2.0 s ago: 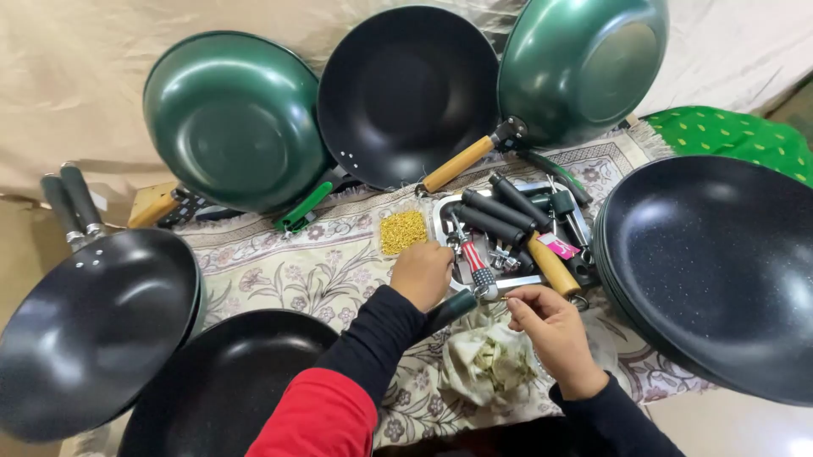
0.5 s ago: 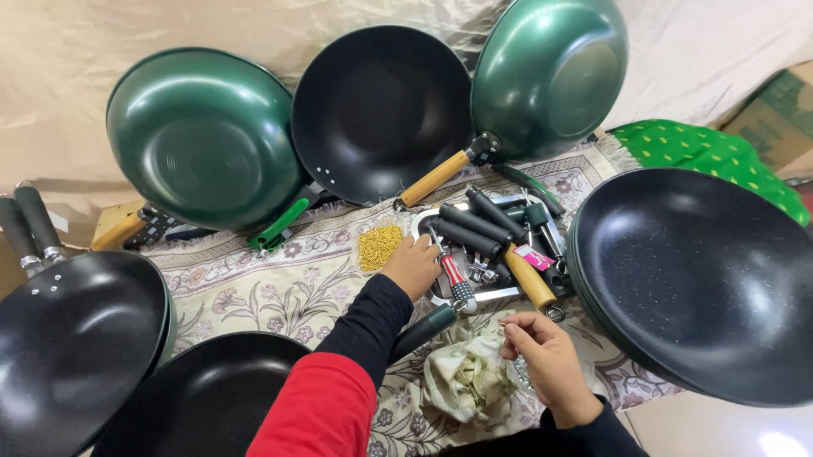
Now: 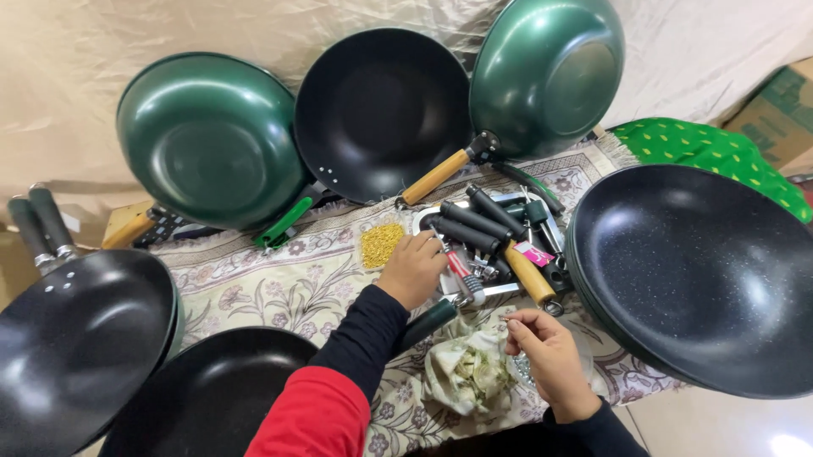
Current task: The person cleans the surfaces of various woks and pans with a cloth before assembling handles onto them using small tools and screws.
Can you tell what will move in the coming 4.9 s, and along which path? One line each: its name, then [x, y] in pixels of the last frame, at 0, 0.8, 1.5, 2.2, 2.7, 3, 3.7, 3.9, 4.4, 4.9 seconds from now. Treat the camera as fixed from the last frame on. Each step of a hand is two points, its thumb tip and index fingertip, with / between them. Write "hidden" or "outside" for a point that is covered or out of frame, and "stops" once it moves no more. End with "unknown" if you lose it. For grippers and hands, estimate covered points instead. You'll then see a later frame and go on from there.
pink hang tag: hidden [442, 384] [431, 403] [408, 409] [421, 448] [424, 456] [427, 450] [427, 448] outside outside
small gold bead chain: [503, 319] [458, 359] [448, 384] [454, 402] [419, 430] [416, 434] [423, 434] [428, 439] [434, 449] [429, 456]
left hand: [441, 263]/[439, 267] [432, 362]/[444, 353] [418, 432]/[418, 411] [394, 416]/[386, 412] [419, 432]/[413, 410] [424, 439]/[416, 413] [432, 450]/[423, 424] [430, 454]/[426, 432] [438, 449]/[438, 450] outside
right hand: [512, 324]/[506, 320] [464, 369]/[462, 364] [454, 382]/[455, 384] [464, 405]/[460, 403] [431, 433]/[428, 427] [426, 434]/[422, 432] [434, 440]/[426, 429] [439, 440]/[434, 436] [438, 452]/[429, 450] outside/[433, 456]

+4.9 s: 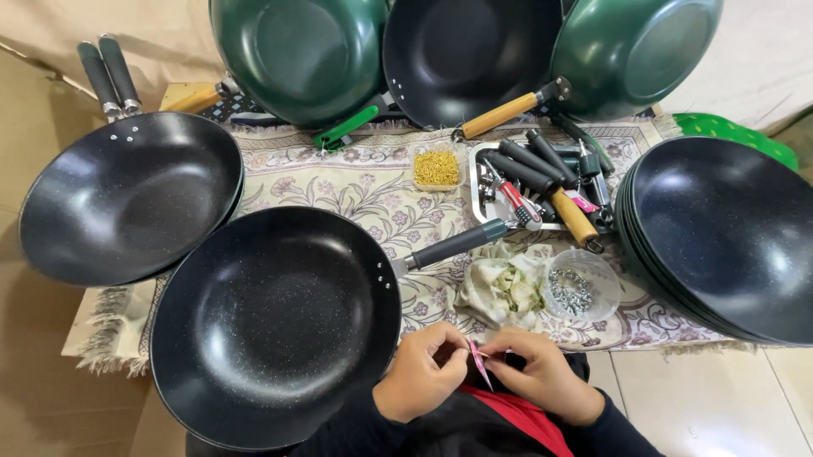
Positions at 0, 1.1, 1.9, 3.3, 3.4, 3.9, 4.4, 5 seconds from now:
pink hang tag: [480, 364] [486, 335] [488, 350] [512, 374] hidden hidden hidden [504, 333]
small gold bead chain: [476, 352] [503, 333] [492, 344] [501, 355] [504, 349] [520, 334] [544, 282] [521, 299]
left hand: [460, 349]/[465, 356] [475, 328]/[478, 330] [472, 333]/[476, 338] [478, 338]/[483, 342] [487, 339]/[490, 342] [515, 332]/[518, 334] [508, 247]/[508, 226] [517, 274]/[528, 262]
right hand: [487, 361]/[478, 353] [536, 345]/[524, 340] [513, 360]/[507, 358] [526, 361]/[519, 356] [521, 353]/[515, 347] [525, 337]/[522, 333] [547, 283]/[545, 282] [524, 300]/[520, 299]

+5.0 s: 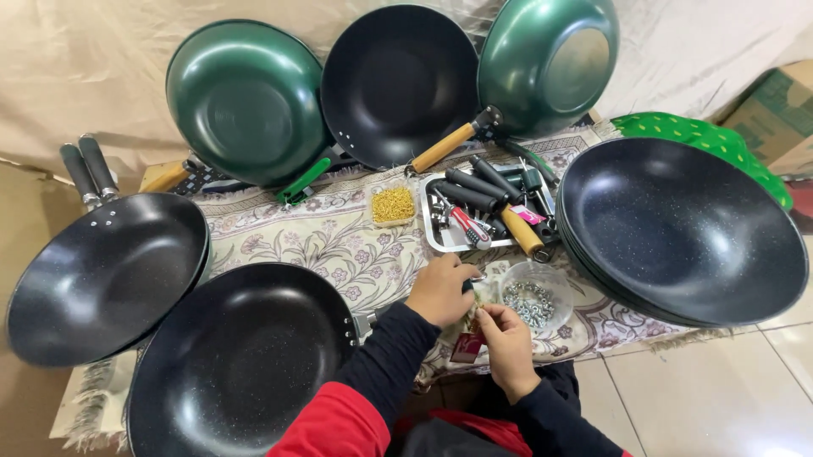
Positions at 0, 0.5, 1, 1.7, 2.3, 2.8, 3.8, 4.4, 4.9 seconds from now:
pink hang tag: [466, 348] [481, 340] [477, 340] [485, 330] [484, 325] [486, 327] hidden hidden hidden
small gold bead chain: [478, 312] [483, 303] [484, 300] [488, 309] [487, 299] [490, 303] [494, 303] [489, 305] [486, 305]
left hand: [468, 288]/[478, 275] [470, 304]/[484, 289] [482, 296]/[481, 296] [484, 294]/[481, 300] [481, 297]/[484, 292] [485, 305]/[486, 305] [487, 308]/[488, 310] [486, 306]/[487, 306] [478, 303]/[480, 309]
right hand: [480, 312]/[477, 312] [487, 300]/[485, 302] [485, 302]/[480, 304] [495, 317]/[492, 311] [489, 303]/[488, 299] [495, 305]/[494, 306] [498, 310]/[493, 304] [493, 308]/[492, 305] [491, 310]/[491, 306]

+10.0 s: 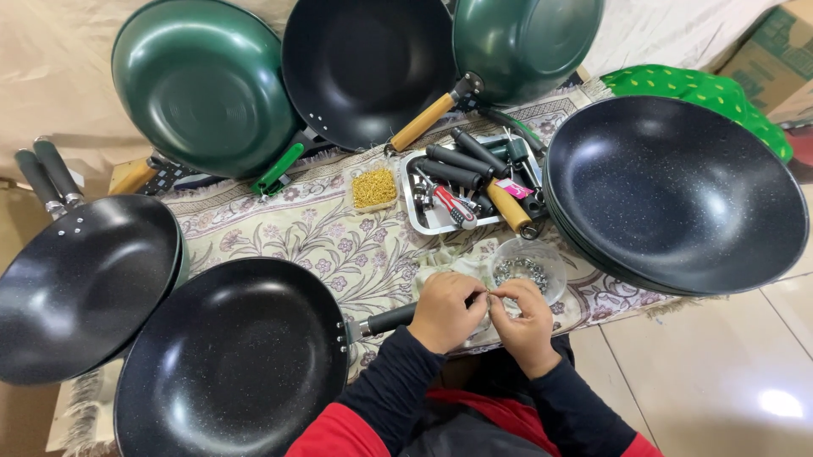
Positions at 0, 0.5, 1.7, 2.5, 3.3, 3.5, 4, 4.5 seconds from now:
black speckled wok with dark green-tipped handle: [231, 368] [230, 367] [232, 368] [228, 371] [224, 385] [218, 387] [210, 395] [247, 365]
pink hang tag: hidden hidden hidden hidden [478, 330] [475, 324] [465, 325] [441, 279]
left hand: [483, 291]/[483, 291] [481, 294]/[485, 290] [486, 305]/[483, 305] [477, 303]/[482, 298] [457, 349]/[458, 340] [374, 373]/[370, 360] [193, 422]/[184, 407] [196, 425]/[190, 411]
right hand: [491, 295]/[493, 292] [492, 296]/[493, 295] [494, 306]/[494, 306] [497, 310]/[496, 307] [494, 321]/[505, 297] [483, 321]/[486, 303] [467, 302]/[446, 277] [421, 212]/[399, 199]

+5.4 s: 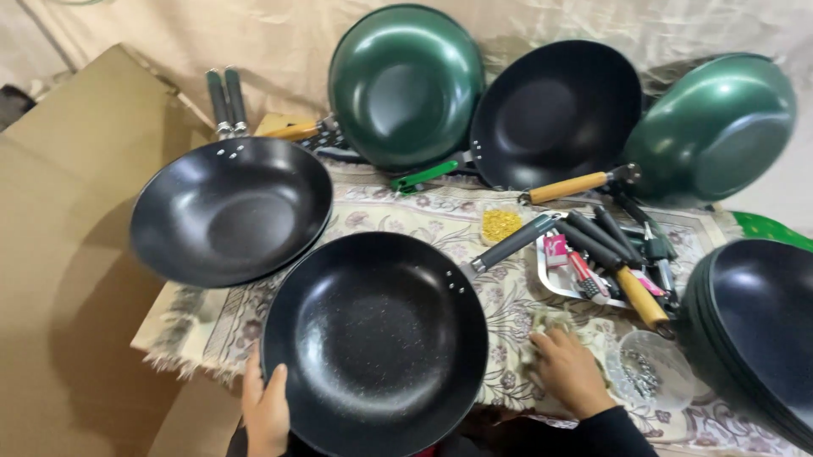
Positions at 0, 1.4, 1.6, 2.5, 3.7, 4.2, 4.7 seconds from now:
black speckled wok with dark green-tipped handle: [375, 344] [413, 334] [413, 332] [407, 331] [410, 328] stops
pink hang tag: [555, 249] [514, 203] [508, 203] hidden [491, 188] [490, 191] [499, 188]
crumpled white-green cloth: [559, 348] [396, 245] [435, 263] [400, 243] [409, 244] [409, 371] [352, 286]
left hand: [278, 367]/[257, 345] [336, 387]/[308, 349] [332, 384]/[306, 351] [332, 385]/[307, 355] [337, 387]/[310, 356] [333, 380]/[308, 352] [336, 380]/[309, 351]
right hand: [530, 366]/[531, 337] [383, 281]/[365, 252] [418, 293]/[399, 265] [379, 276]/[368, 243] [388, 275]/[378, 242] [405, 414]/[384, 385] [331, 318]/[327, 282]

